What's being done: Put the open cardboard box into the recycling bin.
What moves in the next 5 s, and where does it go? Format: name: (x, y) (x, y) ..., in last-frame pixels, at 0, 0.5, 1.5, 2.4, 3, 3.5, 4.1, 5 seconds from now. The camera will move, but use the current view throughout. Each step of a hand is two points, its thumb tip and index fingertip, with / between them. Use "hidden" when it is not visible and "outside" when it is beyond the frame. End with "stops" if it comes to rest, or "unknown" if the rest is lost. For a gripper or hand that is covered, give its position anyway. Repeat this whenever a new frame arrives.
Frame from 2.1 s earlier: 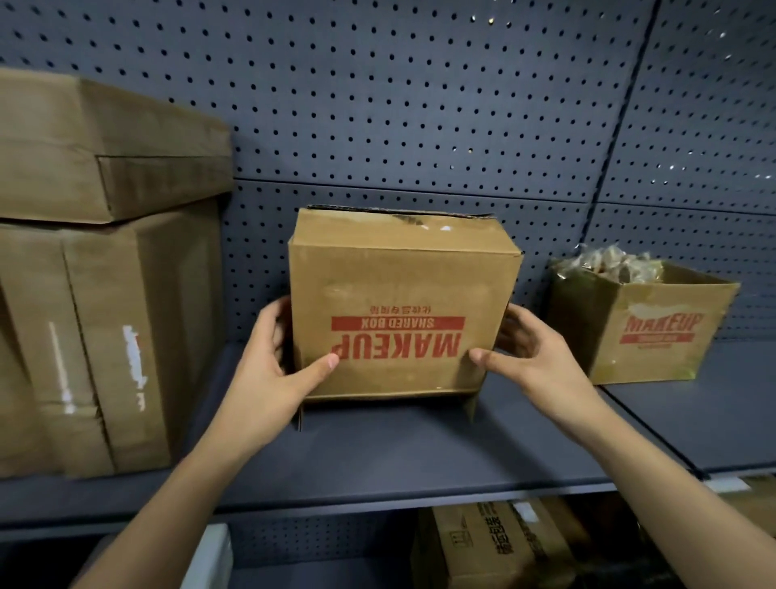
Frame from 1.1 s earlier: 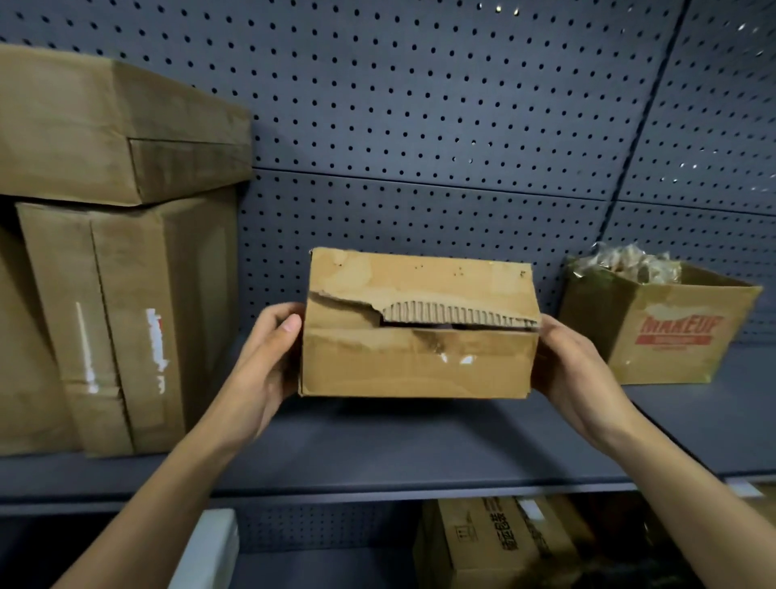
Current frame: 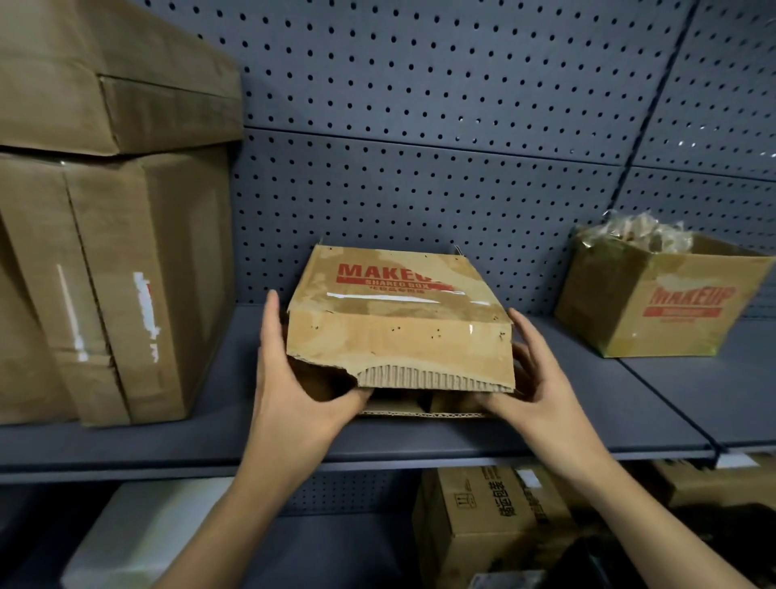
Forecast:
torn cardboard box with red MAKEUP print: (398, 328) (394, 338) (403, 344) (394, 345) (436, 346) (439, 381) (431, 388) (692, 455)
left hand: (380, 390)/(277, 286) (385, 422)/(299, 293) (364, 370)/(297, 287) (297, 384)/(293, 293) (312, 409)/(359, 323) (369, 445)/(405, 379) (385, 387)/(322, 337) (546, 432)/(513, 313)
right hand: (471, 391)/(505, 307) (463, 384)/(480, 303) (500, 295)/(520, 320) (469, 374)/(522, 307) (566, 388)/(554, 356) (563, 396)/(554, 395) (501, 384)/(538, 369) (752, 472)/outside

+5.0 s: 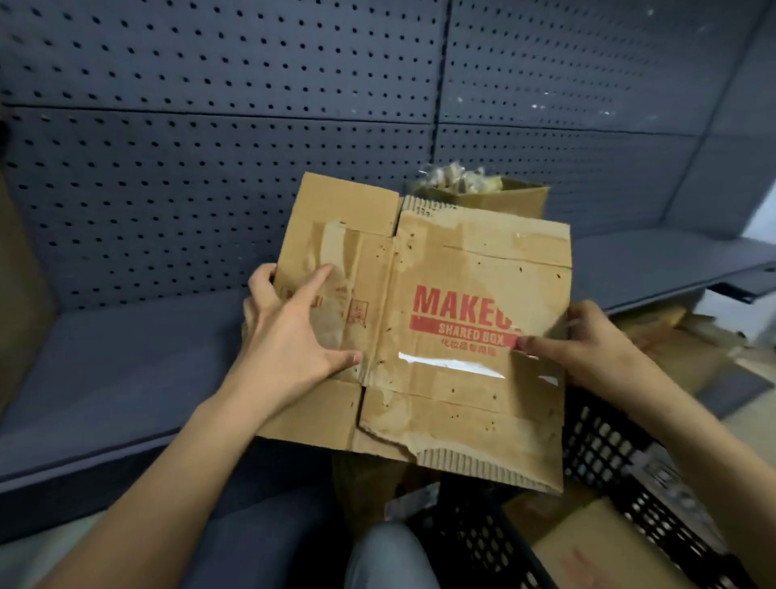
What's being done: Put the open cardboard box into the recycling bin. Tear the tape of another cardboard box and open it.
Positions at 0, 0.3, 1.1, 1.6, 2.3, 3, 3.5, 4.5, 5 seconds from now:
torn cardboard box with red MAKEUP print: (422, 330) (591, 393) (597, 572) outside outside (475, 484) stops
left hand: (366, 353)/(327, 260) (519, 399)/(502, 308) (555, 538)/(567, 471) (545, 549)/(552, 522) (568, 550)/(563, 531) (495, 375)/(487, 363) (55, 293)/(53, 256) unknown
right hand: (512, 343)/(549, 318) (680, 449)/(752, 350) outside outside outside (540, 379)/(544, 375) (230, 286)/(254, 251) outside (0, 68)/outside

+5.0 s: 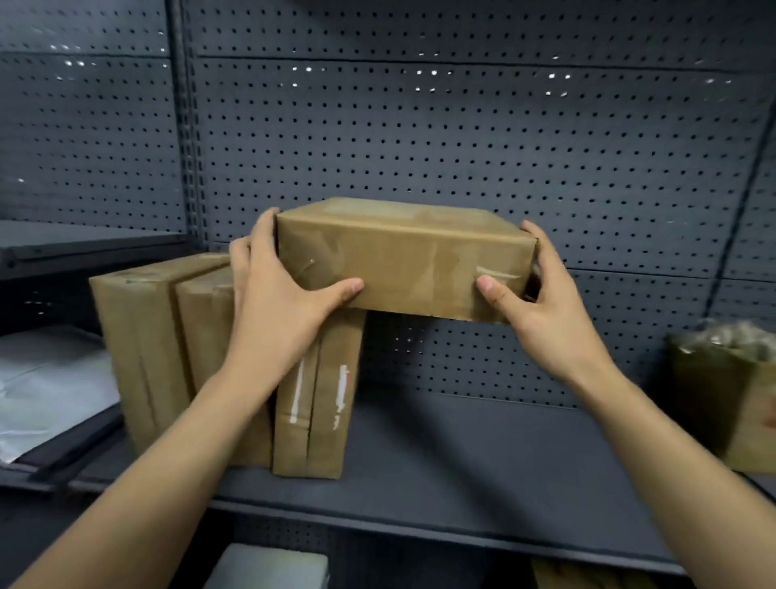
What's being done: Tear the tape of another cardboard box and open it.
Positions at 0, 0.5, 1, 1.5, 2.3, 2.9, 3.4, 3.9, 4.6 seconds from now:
flat plain brown cardboard box: (406, 259) (542, 333) (525, 400) (515, 432) (508, 434) stops
left hand: (360, 279)/(274, 202) (468, 351)/(424, 282) (454, 426)/(429, 378) (490, 426)/(447, 421) (487, 422)/(459, 417) stops
right hand: (479, 274)/(522, 213) (609, 366)/(645, 308) (572, 441)/(616, 383) (556, 477)/(597, 416) (562, 478)/(609, 433) (566, 473)/(611, 436) (565, 472)/(612, 433) (574, 478)/(615, 429) (585, 477)/(586, 491)

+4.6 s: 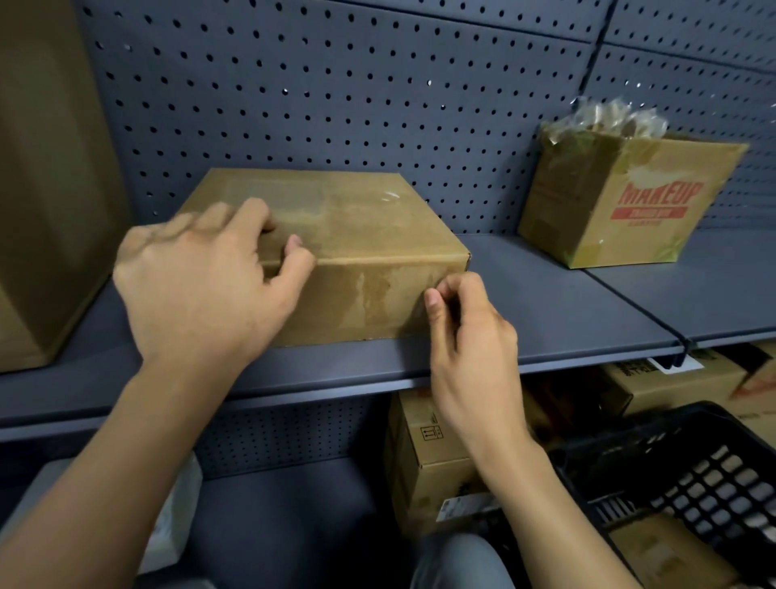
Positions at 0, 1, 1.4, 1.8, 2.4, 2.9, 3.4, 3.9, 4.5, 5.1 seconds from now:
flat plain brown cardboard box: (330, 253) (307, 264) (260, 259) (264, 261) (300, 265) (316, 268) (319, 265) (330, 274) stops
strip of clear packing tape: (444, 301) (443, 322) (429, 332) (433, 322) (491, 270) (495, 323) (474, 328) (521, 270) (483, 298) (481, 292)
left hand: (290, 228)/(254, 234) (279, 220)/(254, 228) (424, 288)/(386, 241) (423, 286)/(384, 250) (414, 320)/(395, 266) (413, 326)/(405, 268) (412, 329)/(407, 266) (403, 340)/(410, 273) stops
right hand: (429, 290)/(431, 307) (466, 301)/(460, 299) (460, 311)/(441, 308) (469, 304)/(460, 303) (565, 246)/(552, 239) (500, 278)/(495, 244) (478, 308)/(466, 305) (547, 261)/(535, 260) (505, 304)/(486, 283) (474, 318)/(471, 285)

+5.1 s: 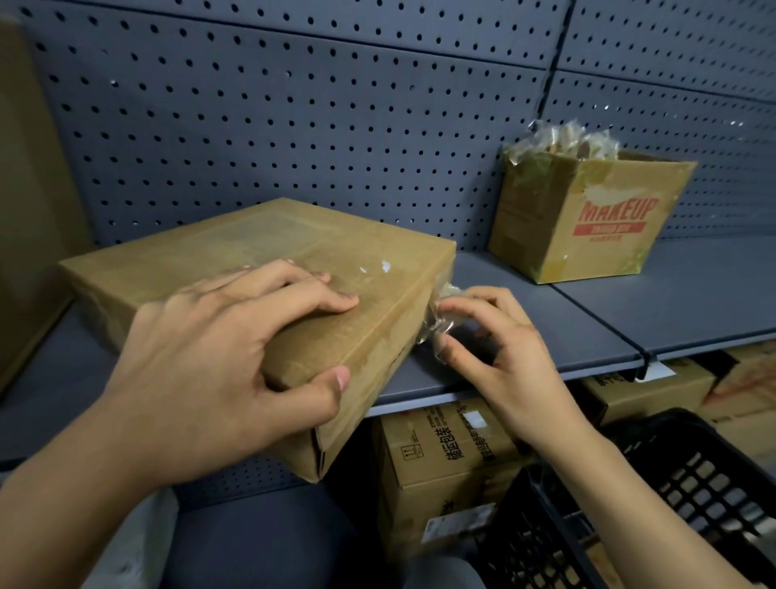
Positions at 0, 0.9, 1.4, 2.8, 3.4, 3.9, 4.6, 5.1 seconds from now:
flat plain brown cardboard box: (279, 310) (287, 308) (295, 310) (263, 301) (275, 299) stops
strip of clear packing tape: (441, 316) (453, 314) (480, 300) (417, 327) (480, 311) (482, 291) (467, 318) (471, 331)
left hand: (347, 379)/(365, 303) (343, 380)/(362, 306) (276, 388)/(291, 323) (383, 342)/(334, 285) (365, 357)/(327, 303) (358, 370)/(317, 324) (350, 368)/(314, 312) (352, 366)/(314, 315)
right hand: (436, 342)/(431, 309) (465, 306)/(464, 304) (496, 291)/(496, 287) (414, 335)/(420, 329) (503, 295)/(501, 304) (490, 281)/(489, 282) (455, 311)/(422, 298) (474, 346)/(450, 303)

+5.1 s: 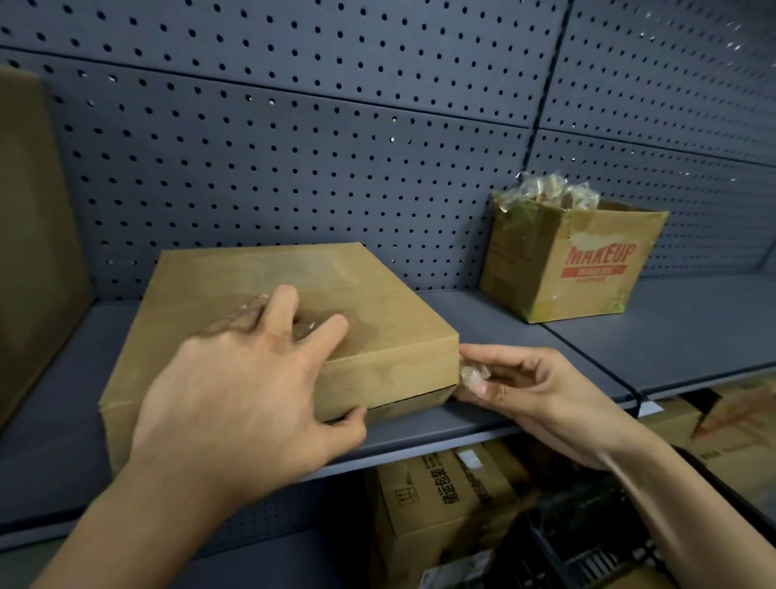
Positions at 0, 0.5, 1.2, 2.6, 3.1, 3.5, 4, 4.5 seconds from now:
flat plain brown cardboard box: (279, 340) (279, 339) (287, 341) (262, 351) (284, 364) (279, 363) (276, 364) (272, 368)
strip of clear packing tape: (473, 376) (471, 373) (474, 344) (431, 350) (470, 360) (476, 357) (460, 361) (450, 368)
left hand: (359, 414)/(318, 360) (357, 413)/(319, 352) (359, 439)/(334, 352) (419, 408)/(376, 326) (292, 461)/(352, 345) (354, 404)/(329, 335) (358, 408)/(344, 330) (355, 411)/(343, 332)
right hand: (478, 392)/(451, 348) (468, 374)/(451, 356) (464, 334)/(464, 343) (430, 354)/(431, 356) (475, 332)/(457, 323) (432, 356)/(445, 339) (419, 352)/(431, 341) (416, 350)/(416, 355)

